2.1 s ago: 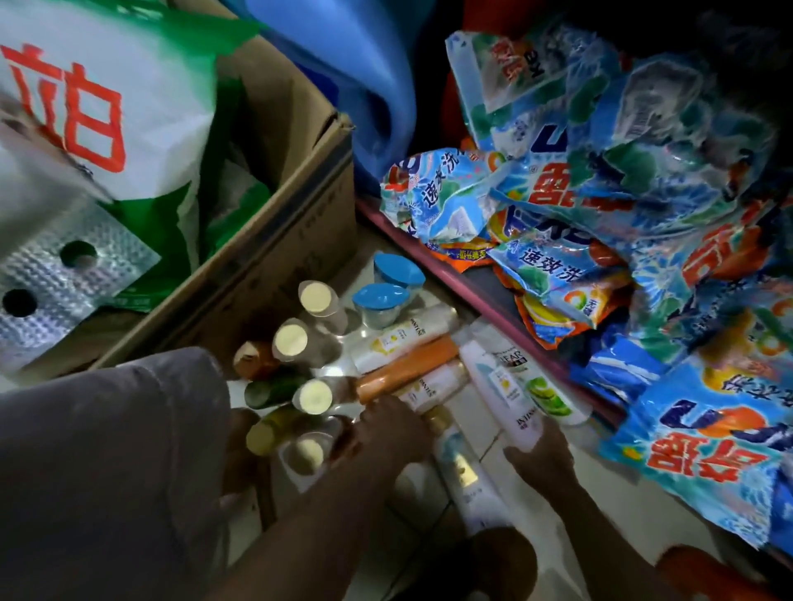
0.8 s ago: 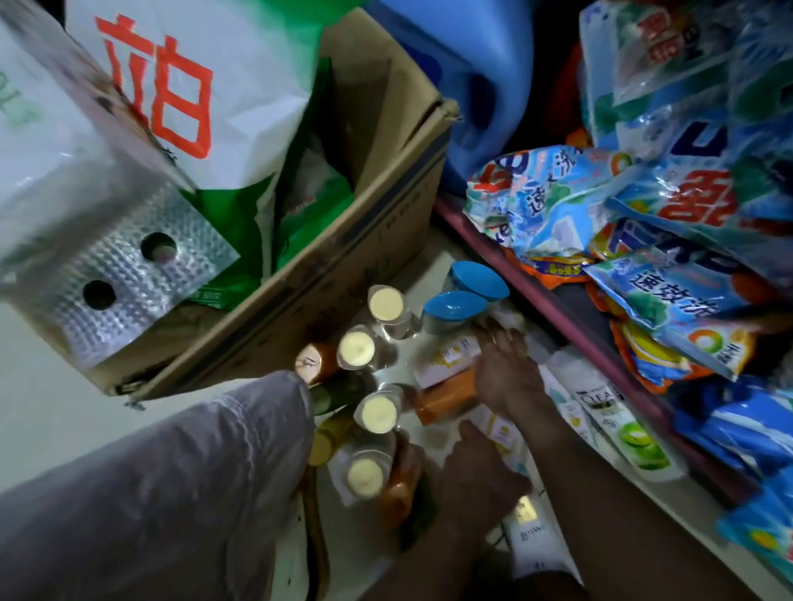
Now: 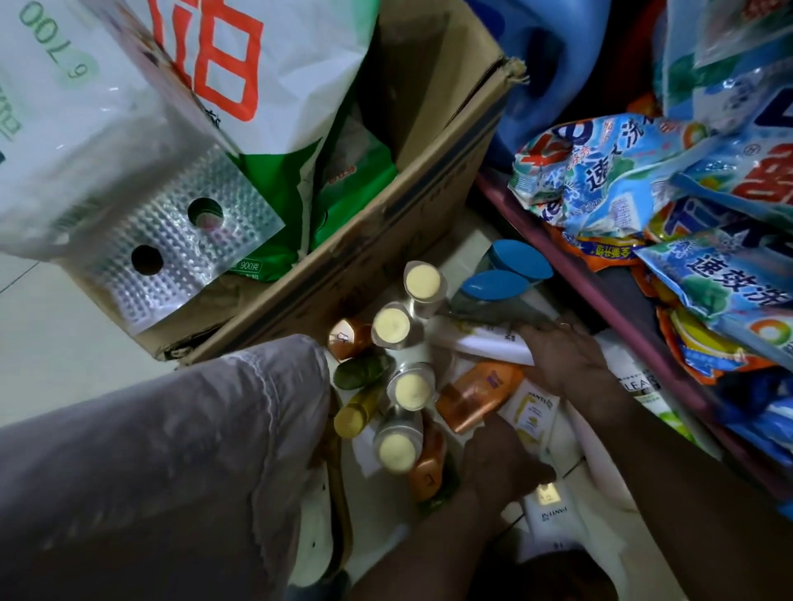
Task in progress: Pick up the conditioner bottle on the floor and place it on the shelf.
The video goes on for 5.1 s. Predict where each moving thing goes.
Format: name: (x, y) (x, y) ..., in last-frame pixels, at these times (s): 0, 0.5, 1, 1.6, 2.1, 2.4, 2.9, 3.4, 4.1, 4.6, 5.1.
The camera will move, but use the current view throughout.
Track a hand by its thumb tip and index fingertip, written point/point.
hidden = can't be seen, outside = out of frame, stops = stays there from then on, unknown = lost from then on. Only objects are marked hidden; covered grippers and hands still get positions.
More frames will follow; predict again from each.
white Pantene bottle with yellow label: (533, 415) (564, 462) hidden hidden hidden hidden hidden hidden hidden hidden hidden
white Pantene bottle with yellow label: (486, 341) (591, 383) hidden hidden hidden hidden hidden hidden hidden hidden hidden
left hand: (540, 457)/(505, 427) (606, 526)/(589, 485) unknown
right hand: (524, 363)/(511, 320) (619, 438)/(668, 460) unknown

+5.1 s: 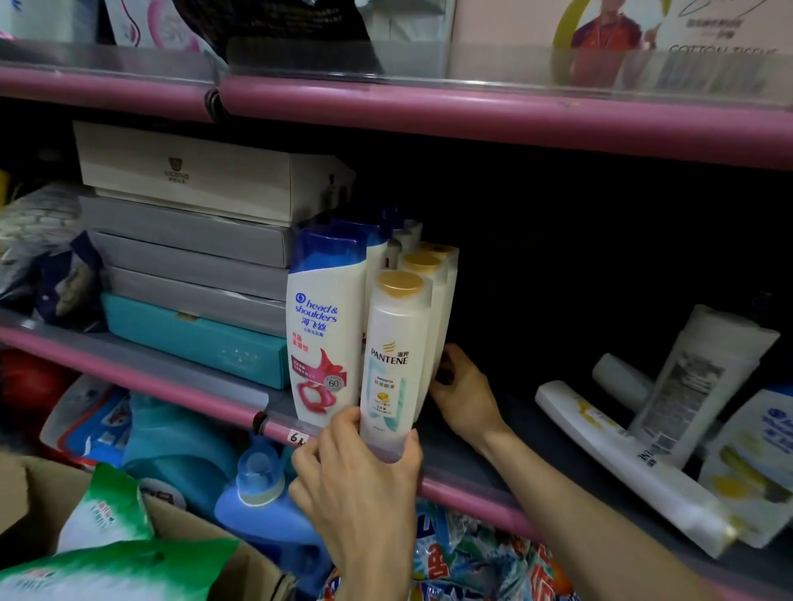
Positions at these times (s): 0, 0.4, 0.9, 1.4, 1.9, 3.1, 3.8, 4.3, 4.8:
white Pantene bottle with yellow label: (446, 310) (446, 312) (447, 308) (447, 306) (444, 302) (445, 294) stops
white Pantene bottle with yellow label: (634, 466) (634, 466) (634, 466) (634, 466) (634, 466) (603, 414) (544, 446) (496, 496) (537, 554)
left hand: (414, 430)/(360, 409) (415, 428)/(363, 409) (415, 428)/(363, 413) (415, 427)/(363, 413) (414, 427)/(361, 413) (624, 598)/(560, 467) (594, 539)/(528, 433) (535, 449)/(514, 439) (565, 473)/(551, 467)
right hand: (415, 373)/(423, 357) (418, 376)/(431, 351) (398, 399)/(405, 376) (402, 402)/(413, 368) (422, 367)/(423, 349) (546, 360)/(573, 317) (501, 424)/(472, 451) (531, 363)/(496, 345) (509, 408)/(497, 316)

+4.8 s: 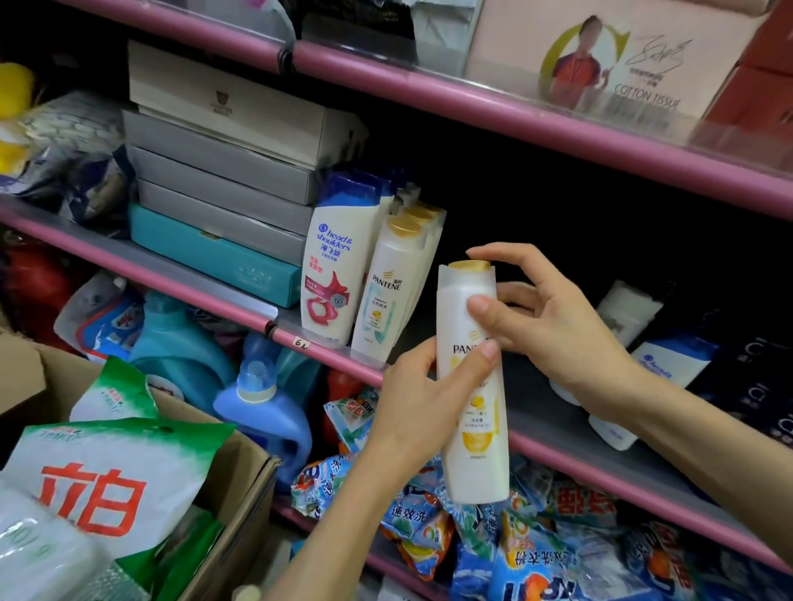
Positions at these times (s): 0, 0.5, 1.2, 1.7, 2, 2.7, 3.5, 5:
white Pantene bottle with yellow label: (472, 378) (497, 283) (452, 261) (443, 245) (442, 243) (441, 256) stops
white Pantene bottle with teal label: (559, 339) (559, 339) (559, 339) (559, 339) (559, 339) (559, 339) (559, 339) (744, 506)
small Head & Shoulders bottle with blue cap: (654, 384) (654, 384) (654, 384) (654, 384) (654, 384) (654, 384) (615, 379) (583, 349)
left hand: (496, 346)/(489, 356) (404, 335)/(382, 318) (408, 369)/(360, 335) (402, 360)/(365, 342) (401, 373)/(367, 343) (398, 358)/(356, 332) (579, 437)/(547, 367) outside/(778, 515)
right hand: (470, 307)/(472, 252) (486, 258)/(497, 251) (426, 297)/(443, 285) (411, 298)/(418, 287) (410, 301)/(415, 287) (451, 325)/(455, 304) (581, 391)/(604, 384) outside

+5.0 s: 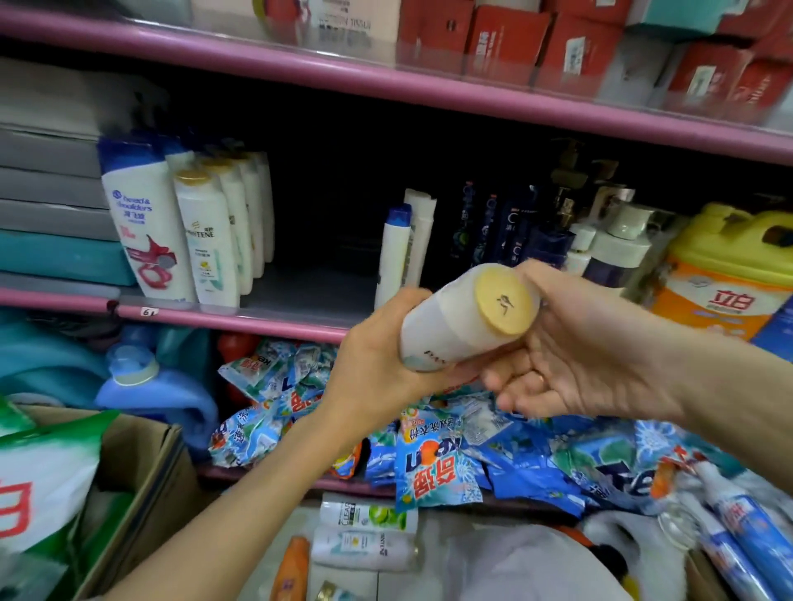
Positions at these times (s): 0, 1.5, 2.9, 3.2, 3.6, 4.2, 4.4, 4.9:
white Pantene bottle with teal label: (465, 318) (322, 402) (318, 213) (312, 203) (296, 190) (290, 187) (290, 186) (286, 181)
left hand: (471, 368)/(444, 308) (364, 419)/(346, 360) (241, 292)/(195, 275) (255, 312)/(214, 293) (247, 304)/(218, 304) (262, 320)/(218, 301) (260, 325)/(217, 299) (257, 312)/(213, 294)
right hand: (488, 275)/(450, 372) (332, 307)/(333, 302) (296, 253)/(315, 232) (295, 242)/(315, 227) (275, 240)/(294, 218) (277, 239)/(287, 221) stops

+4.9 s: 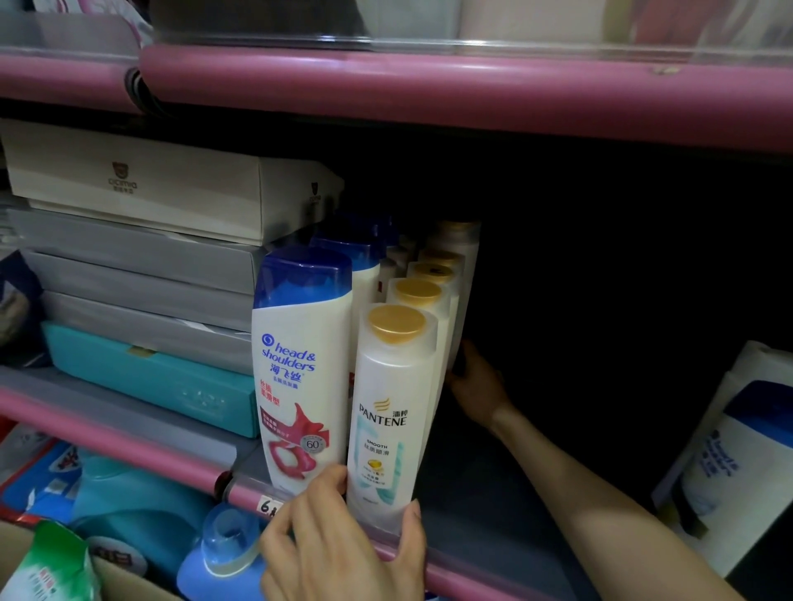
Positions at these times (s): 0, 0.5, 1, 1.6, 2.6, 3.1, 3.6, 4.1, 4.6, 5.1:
left hand: (431, 533)/(363, 485) (415, 513)/(347, 457) outside outside outside outside outside outside unknown
right hand: (433, 365)/(442, 339) (454, 372)/(473, 346) (535, 576)/(521, 528) outside outside outside outside outside unknown

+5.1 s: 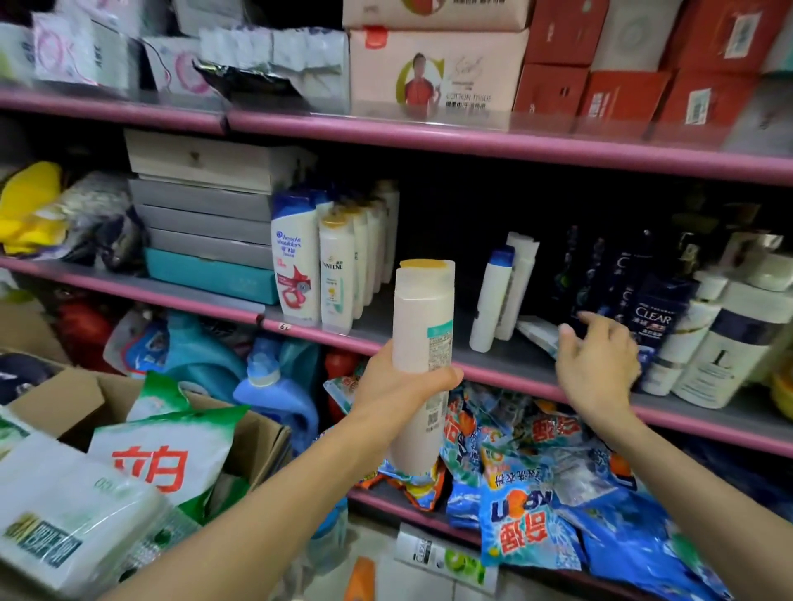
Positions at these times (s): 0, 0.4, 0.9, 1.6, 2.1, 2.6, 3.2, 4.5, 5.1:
white Pantene bottle with teal label: (421, 366) (462, 379) (467, 367) (427, 272) (417, 247) (417, 243) (408, 244) (395, 274) (395, 274)
conditioner tube with gold cap: (545, 336) (568, 352) (568, 352) (568, 352) (568, 352) (568, 352) (568, 352) (568, 352) hidden
left hand: (460, 373)/(437, 344) (494, 383)/(479, 366) (500, 442)/(454, 401) (455, 320)/(413, 307) (442, 286)/(402, 275) (431, 295)/(395, 286) (418, 296)/(385, 290) (419, 323)/(423, 325) (279, 576)/(277, 574)
right hand: (566, 327)/(579, 317) (432, 328)/(474, 261) (458, 290)/(477, 272) (395, 279)/(426, 251) (401, 216)/(415, 188) (409, 210)/(410, 182) (400, 211)/(399, 187) (397, 251)/(396, 230) (304, 557)/(302, 542)

